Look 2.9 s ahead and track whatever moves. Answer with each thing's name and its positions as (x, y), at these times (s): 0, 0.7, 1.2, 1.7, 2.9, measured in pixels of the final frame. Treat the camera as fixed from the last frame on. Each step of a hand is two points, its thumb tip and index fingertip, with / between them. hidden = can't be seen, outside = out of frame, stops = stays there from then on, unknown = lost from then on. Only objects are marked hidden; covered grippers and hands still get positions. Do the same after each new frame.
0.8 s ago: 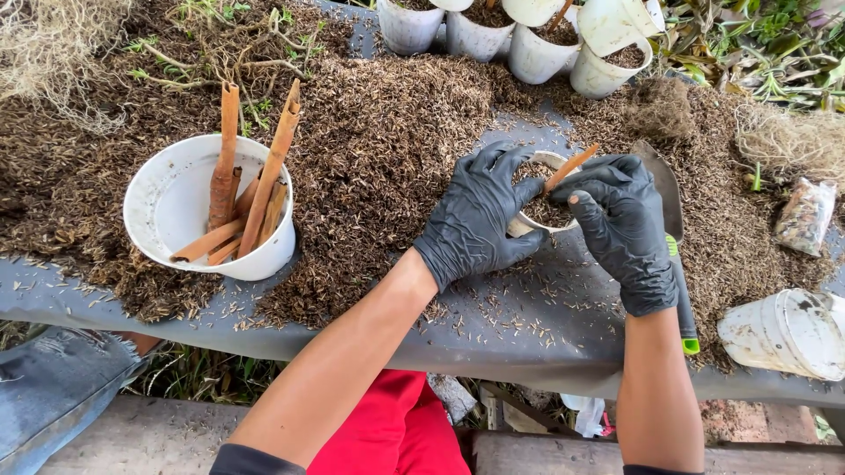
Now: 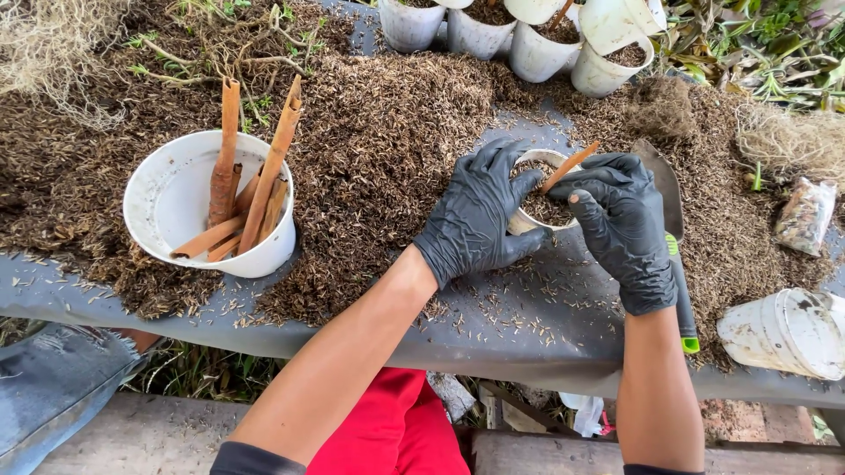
left hand: (551, 237)/(541, 174) (548, 232)/(531, 163) (553, 231)/(536, 178) (547, 231)/(537, 187) (547, 208)/(534, 172)
right hand: (566, 191)/(557, 193) (578, 189)/(566, 201) (573, 190)/(565, 202) (567, 194)/(558, 199) (590, 178)/(590, 173)

